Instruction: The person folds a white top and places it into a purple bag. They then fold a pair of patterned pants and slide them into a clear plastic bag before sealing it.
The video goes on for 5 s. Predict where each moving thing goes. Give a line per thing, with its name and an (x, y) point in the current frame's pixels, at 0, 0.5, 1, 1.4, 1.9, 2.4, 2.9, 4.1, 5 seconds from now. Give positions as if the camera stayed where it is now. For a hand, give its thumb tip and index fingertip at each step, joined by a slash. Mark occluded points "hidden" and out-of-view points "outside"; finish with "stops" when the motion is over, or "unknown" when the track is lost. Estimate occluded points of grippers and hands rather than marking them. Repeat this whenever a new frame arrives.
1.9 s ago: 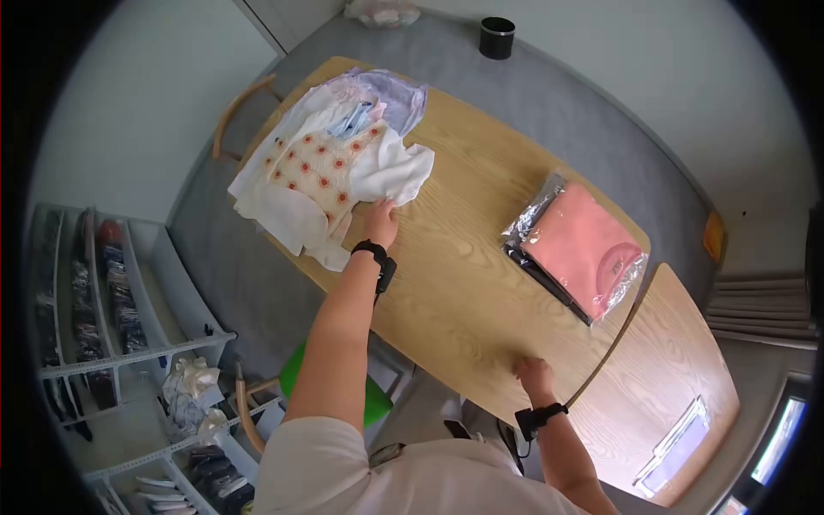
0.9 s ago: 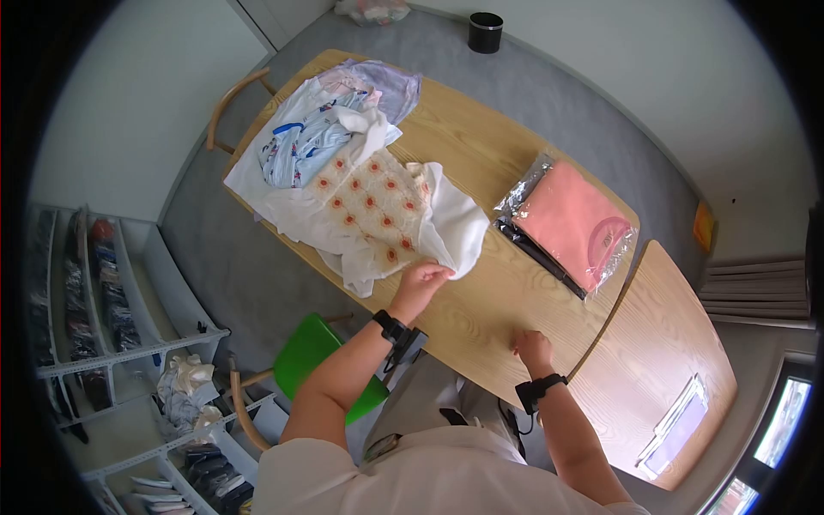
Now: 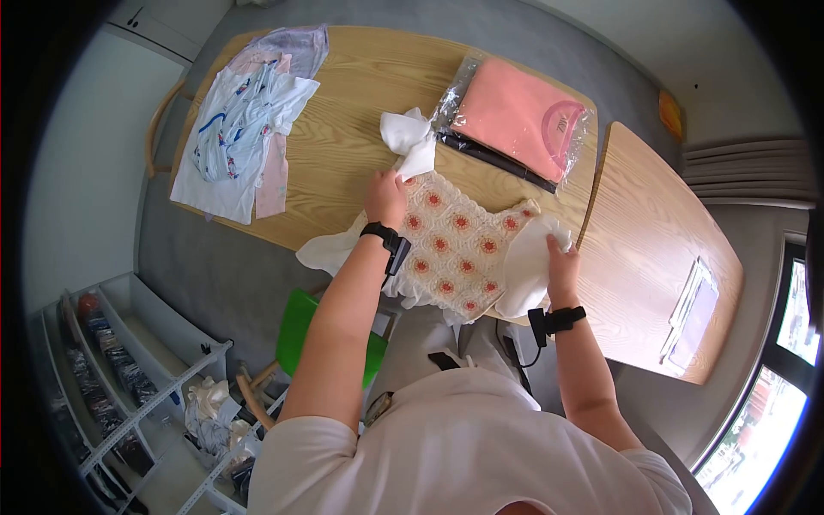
white top with floral crochet bodice: (453, 251) (447, 249) (448, 253) (466, 258) (497, 284) (548, 368) (597, 458) (622, 485) (632, 458)
left hand: (401, 178)/(392, 179) (382, 173)/(370, 167) (370, 176)/(375, 171) (363, 172)/(363, 169) (502, 219)/(527, 209) (501, 324)/(505, 321) (532, 427)/(537, 418) (588, 471)/(607, 442) (672, 436)/(664, 422)
right hand: (550, 236)/(548, 235) (527, 208)/(550, 192) (534, 220)/(550, 213) (594, 249)/(595, 246) (581, 345)/(584, 329) (616, 421)/(621, 409) (661, 462)/(668, 459) (679, 474)/(686, 470) (670, 447)/(664, 437)

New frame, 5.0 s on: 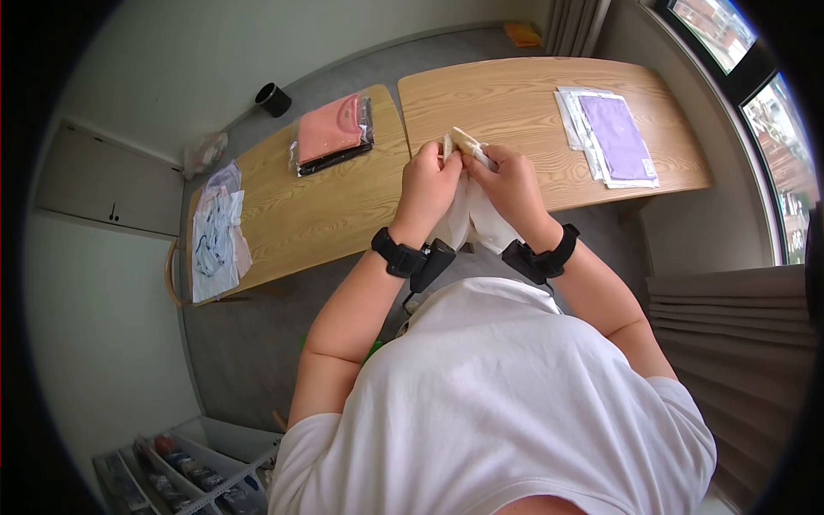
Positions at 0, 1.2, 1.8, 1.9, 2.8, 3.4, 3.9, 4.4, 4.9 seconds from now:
white top with floral crochet bodice: (469, 212) (476, 242) (448, 189) (450, 186) (359, 186) (390, 170) (375, 154) (391, 145) (408, 155)
left hand: (457, 152)/(449, 157) (480, 228)/(485, 188) (438, 164)/(437, 144) (437, 162)/(436, 140) (301, 137)/(296, 144) (297, 109)/(310, 101) (298, 113)/(324, 102) (307, 108)/(327, 87) (312, 127)/(331, 116)
right hand: (467, 159)/(478, 167) (491, 196)/(478, 188) (494, 217)/(511, 151) (493, 205)/(507, 156) (481, 160)/(481, 149) (420, 243)/(388, 219) (434, 217)/(423, 191) (407, 217)/(427, 169) (473, 174)/(468, 161)

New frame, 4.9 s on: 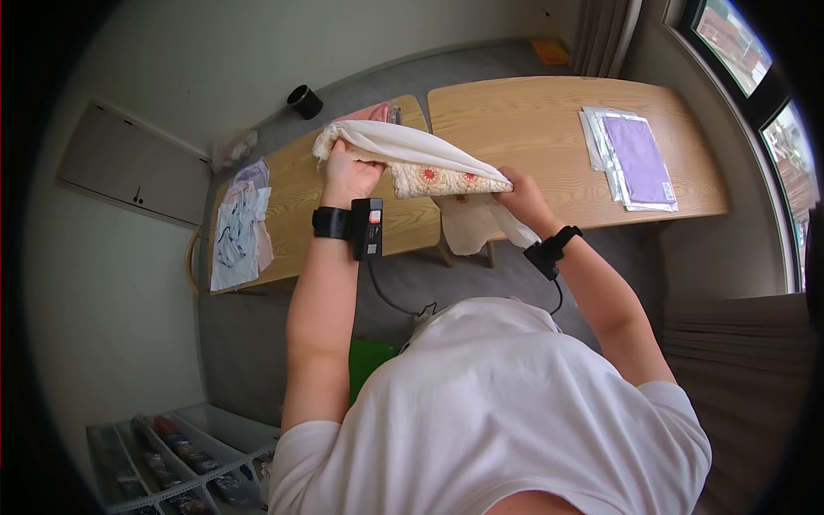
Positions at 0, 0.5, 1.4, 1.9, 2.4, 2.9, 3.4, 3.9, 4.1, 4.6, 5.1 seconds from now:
white top with floral crochet bodice: (431, 167) (425, 182) (362, 217) (365, 212) (367, 222) (373, 211) (384, 215) (381, 209) (384, 208) (396, 215) (407, 207)
left hand: (340, 134)/(360, 125) (348, 177)/(361, 168) (310, 224)/(301, 221) (366, 231)/(369, 218) (310, 216)/(315, 223) (348, 221)/(345, 210) (334, 225)/(331, 219) (352, 222)/(350, 219) (376, 226)/(376, 219) (383, 231)/(389, 216) (398, 238)/(407, 216)
right hand: (493, 190)/(489, 178) (478, 165)/(463, 152) (377, 207)/(380, 204) (370, 218)/(367, 201) (376, 232)/(372, 214) (375, 232)/(372, 214) (367, 238)/(363, 224) (368, 222)/(360, 224) (391, 212)/(378, 212) (403, 220)/(408, 228) (419, 213)/(434, 205)

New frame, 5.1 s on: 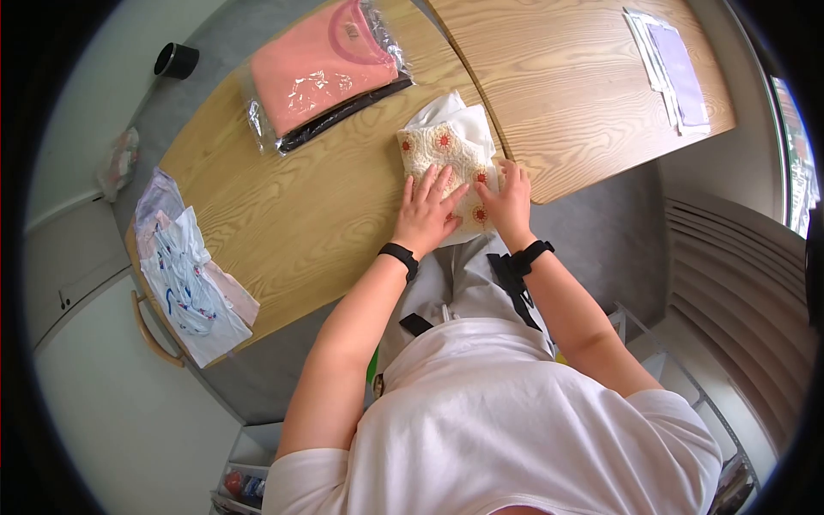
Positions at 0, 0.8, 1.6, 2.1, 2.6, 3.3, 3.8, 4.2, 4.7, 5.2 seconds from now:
white top with floral crochet bodice: (451, 165) (429, 148) stops
purple bag: (677, 77) (677, 77) (680, 68) (680, 70) (681, 70) (646, 42) (414, 302) (309, 342) (248, 276) (249, 263)
left hand: (458, 220)/(468, 186) (445, 185)/(439, 147) (436, 190)/(427, 152) (436, 190)/(426, 150) (435, 188)/(429, 149) (447, 184)/(434, 148) (378, 249)/(339, 197) (274, 333)/(268, 321) (293, 305)/(297, 300) (322, 267)/(327, 270)
right hand: (484, 177)/(506, 161) (672, 107)/(675, 104) (677, 99)/(680, 100) (672, 97)/(675, 101) (674, 98)/(674, 97) (665, 134)/(669, 135) (514, 298)/(512, 307) (301, 311)/(289, 313) (410, 170)/(401, 159) (429, 152)/(457, 137)

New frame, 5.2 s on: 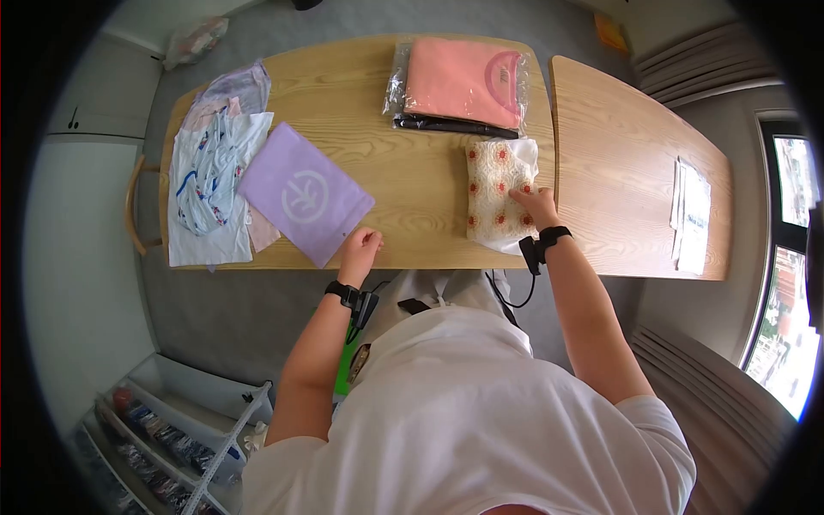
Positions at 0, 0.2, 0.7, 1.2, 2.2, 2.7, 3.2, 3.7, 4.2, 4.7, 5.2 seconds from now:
white top with floral crochet bodice: (501, 193) (488, 194) (477, 207) (468, 208) (464, 217) (445, 227) (445, 223) (467, 215) (485, 208) (498, 206) (498, 206)
purple bag: (305, 194) (305, 194) (305, 194) (305, 194) (297, 190) (294, 187) (301, 181) (317, 159) (352, 173) (356, 202) (353, 226)
left hand: (379, 232)/(379, 238) (423, 213)/(418, 206) (464, 207)/(460, 204) (451, 206)/(464, 203) (339, 235)/(328, 222) (324, 239)/(327, 222) (321, 229)/(331, 222) (327, 209)/(333, 200) (330, 230)/(331, 224) (334, 244)/(330, 227) (351, 281)/(340, 237)
right hand: (508, 193)/(527, 194) (496, 191)/(509, 186) (490, 207)/(487, 202) (496, 197)/(474, 203) (483, 225)/(472, 212) (463, 237)/(452, 215) (467, 237)/(453, 208) unknown

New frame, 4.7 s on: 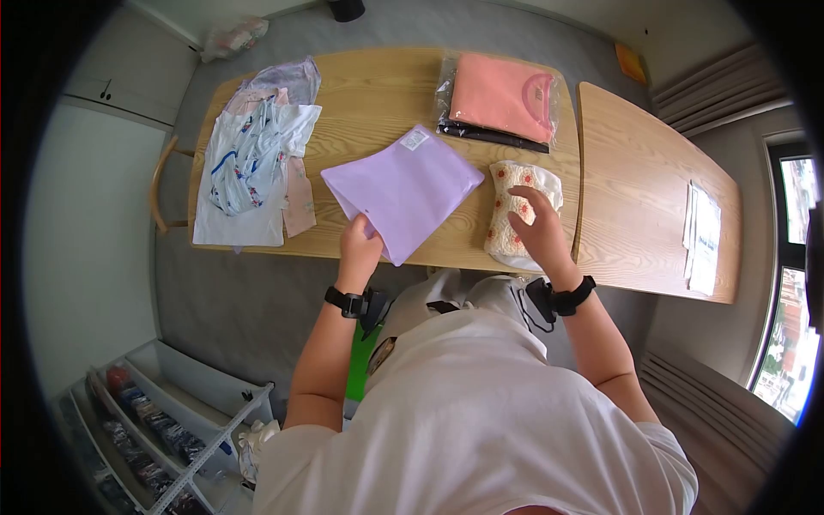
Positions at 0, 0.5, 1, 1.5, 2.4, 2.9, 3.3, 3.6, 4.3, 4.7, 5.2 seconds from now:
white top with floral crochet bodice: (521, 214) (521, 214) (521, 214) (521, 214) (521, 214) (521, 214) (521, 214) (521, 214) (518, 214) (510, 209) (546, 210)
purple bag: (403, 191) (415, 198) (450, 190) (480, 226) (484, 197) (503, 202) (482, 220) (472, 224) (497, 217) (496, 212) (495, 211)
left hand: (378, 228)/(376, 212) (409, 243)/(407, 197) (437, 241)/(443, 197) (480, 258)/(493, 235) (483, 231)/(499, 194) (469, 208)/(471, 174) (454, 197)/(477, 191) (437, 195)/(464, 197) (461, 190)/(496, 185) stops
right hand: (512, 215)/(514, 193) (440, 213)/(439, 182) (459, 236)/(449, 212) (471, 265)/(456, 244) (508, 267)/(504, 250) (489, 246)/(483, 223) (487, 266)/(467, 250) (495, 270)/(478, 254) (537, 207)/(559, 215) (519, 205)/(529, 208) (569, 211)/(562, 196)

